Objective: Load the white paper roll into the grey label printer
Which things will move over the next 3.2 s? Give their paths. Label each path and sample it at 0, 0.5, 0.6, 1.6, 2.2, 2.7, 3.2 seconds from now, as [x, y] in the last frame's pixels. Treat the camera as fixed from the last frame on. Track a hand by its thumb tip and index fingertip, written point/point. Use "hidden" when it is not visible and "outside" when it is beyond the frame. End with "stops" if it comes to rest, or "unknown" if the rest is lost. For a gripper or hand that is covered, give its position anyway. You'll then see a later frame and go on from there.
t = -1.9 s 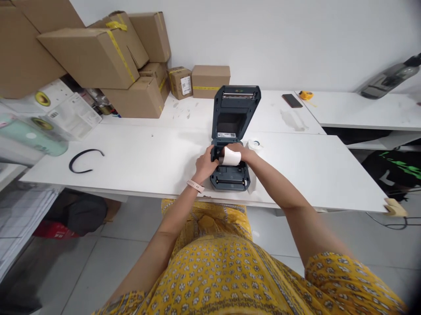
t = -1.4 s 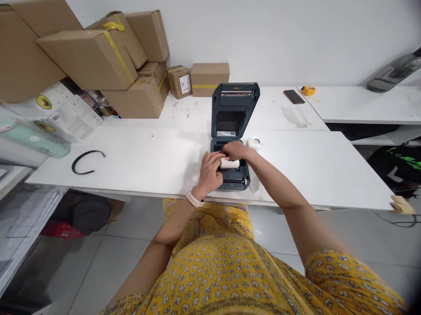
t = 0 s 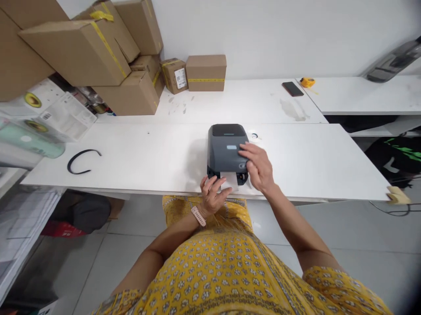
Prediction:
grey label printer: [228, 153] [227, 157] [228, 157] [228, 156] [228, 155] [229, 145] [229, 135]
left hand: [225, 191]/[229, 192] [226, 186]/[222, 172] [226, 186]/[222, 172] [228, 189]/[223, 198] [206, 174]/[207, 162] [211, 146]/[206, 136] [216, 156]/[209, 142]
right hand: [249, 162]/[237, 153] [246, 179]/[235, 166] [246, 180]/[235, 166] [248, 178]/[242, 163] [240, 171]/[232, 162] [259, 113]/[254, 94] [259, 91]/[252, 83]

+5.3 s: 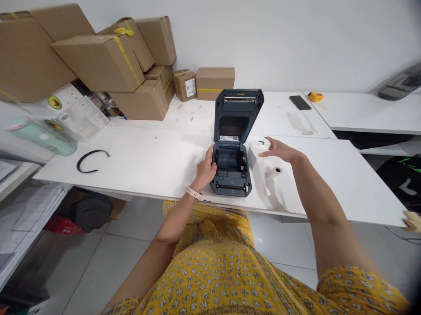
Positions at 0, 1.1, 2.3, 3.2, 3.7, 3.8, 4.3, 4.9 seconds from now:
grey label printer: [234, 144] [236, 145] [232, 164] stops
large white paper roll: [259, 147] [230, 161] stops
left hand: [218, 162]/[213, 145] [215, 163]/[215, 149] [218, 189]/[220, 178] [236, 195]/[235, 209] [216, 194]/[217, 199] [209, 187]/[206, 176] [217, 177]/[207, 163] [221, 178]/[215, 161]
right hand: [258, 154]/[256, 143] [229, 144]/[230, 139] [246, 195]/[235, 179] [250, 192]/[241, 174] [250, 192]/[236, 178] [250, 193]/[236, 179] [241, 169]/[250, 158] [242, 173]/[247, 161]

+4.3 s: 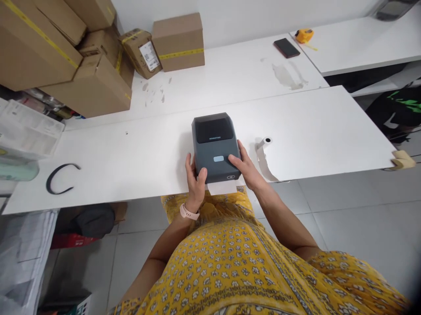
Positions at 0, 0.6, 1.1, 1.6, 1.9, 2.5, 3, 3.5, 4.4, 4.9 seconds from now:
grey label printer: [216, 148] [217, 147] [218, 148] [217, 149] [216, 151] [217, 151] [218, 149] [213, 122] stops
large white paper roll: [215, 144] [215, 144] [215, 144] [215, 144] [215, 144] [215, 144] [215, 144] [215, 144] [212, 144] [246, 122]
left hand: [203, 167]/[190, 153] [207, 168]/[198, 148] [193, 183]/[194, 179] [223, 186]/[221, 196] [213, 186]/[216, 198] [199, 176]/[196, 160] [185, 165]/[184, 145] [200, 155]/[195, 148] [200, 152]/[200, 144] [200, 152]/[200, 143]
right hand: [227, 153]/[236, 135] [228, 157]/[234, 139] [244, 158]/[244, 138] [238, 167]/[229, 149] [229, 170]/[219, 159] [243, 166]/[232, 151] [253, 154]/[239, 123] [226, 42]/outside [218, 155]/[199, 127] [248, 130]/[240, 111]

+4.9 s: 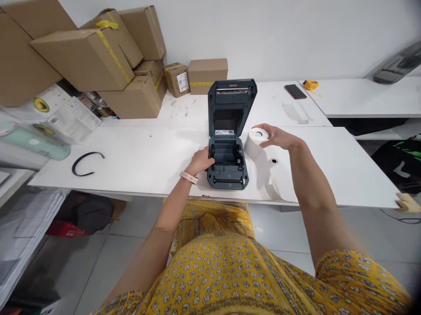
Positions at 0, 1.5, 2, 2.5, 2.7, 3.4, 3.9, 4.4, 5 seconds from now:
grey label printer: [229, 136] [229, 136] [230, 136] [229, 135] [229, 135] [228, 135] [228, 152] [229, 159] [228, 159]
small white paper roll: [272, 164] [226, 163] [227, 161] [229, 159] [228, 164] [226, 161] [226, 161] hidden hidden
left hand: [212, 160]/[212, 153] [211, 160]/[212, 153] [212, 159]/[211, 148] [224, 166]/[226, 162] [227, 172]/[227, 175] [225, 192]/[230, 194] [223, 196]/[230, 196] [225, 194]/[222, 179] [211, 194]/[214, 196]
right hand: [257, 148]/[251, 131] [221, 162]/[219, 158] unknown

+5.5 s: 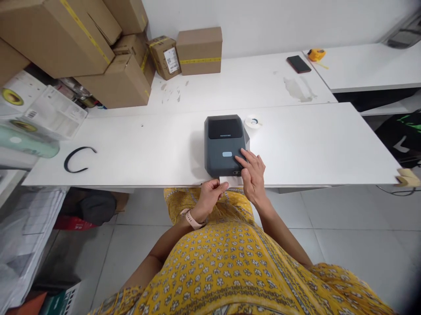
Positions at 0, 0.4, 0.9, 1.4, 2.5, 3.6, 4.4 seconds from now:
grey label printer: [226, 145] [225, 145] [227, 143] [223, 122] [227, 126] [226, 120] [224, 119]
small white paper roll: hidden hidden hidden [223, 147] [223, 147] [223, 149] [272, 150]
left hand: [230, 181]/[222, 191] [207, 175]/[212, 184] [202, 165]/[202, 149] [214, 137]/[205, 129] [215, 137]/[204, 118] stops
right hand: [244, 170]/[235, 157] [232, 164]/[225, 154] [244, 165]/[247, 142] [243, 51]/[250, 27] [222, 111]/[215, 104] [220, 148]/[223, 149] [270, 153]/[270, 146]

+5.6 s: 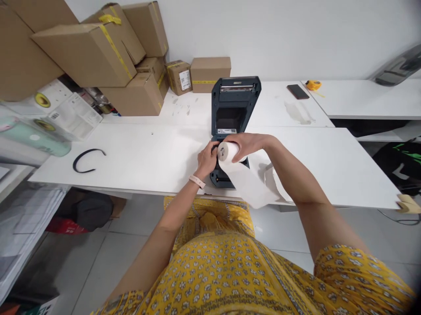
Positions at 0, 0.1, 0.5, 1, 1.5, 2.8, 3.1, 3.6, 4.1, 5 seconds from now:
grey label printer: [232, 133] [232, 133] [233, 134] [232, 135] [233, 139] [231, 157] stops
left hand: [215, 148]/[219, 144] [215, 148]/[219, 143] [215, 147]/[219, 143] [218, 149]/[220, 143] [224, 188]/[226, 201] [222, 171]/[215, 163] [219, 182]/[211, 174] [232, 191]/[230, 202] [213, 187]/[216, 197] [213, 172]/[206, 158]
right hand: [233, 162]/[223, 148] [232, 162]/[222, 148] [225, 163]/[221, 149] [235, 114]/[233, 115] [251, 83]/[237, 88] [241, 174]/[252, 158] [244, 177]/[253, 159] [250, 181]/[244, 165] [236, 173]/[228, 168] [251, 178]/[252, 158]

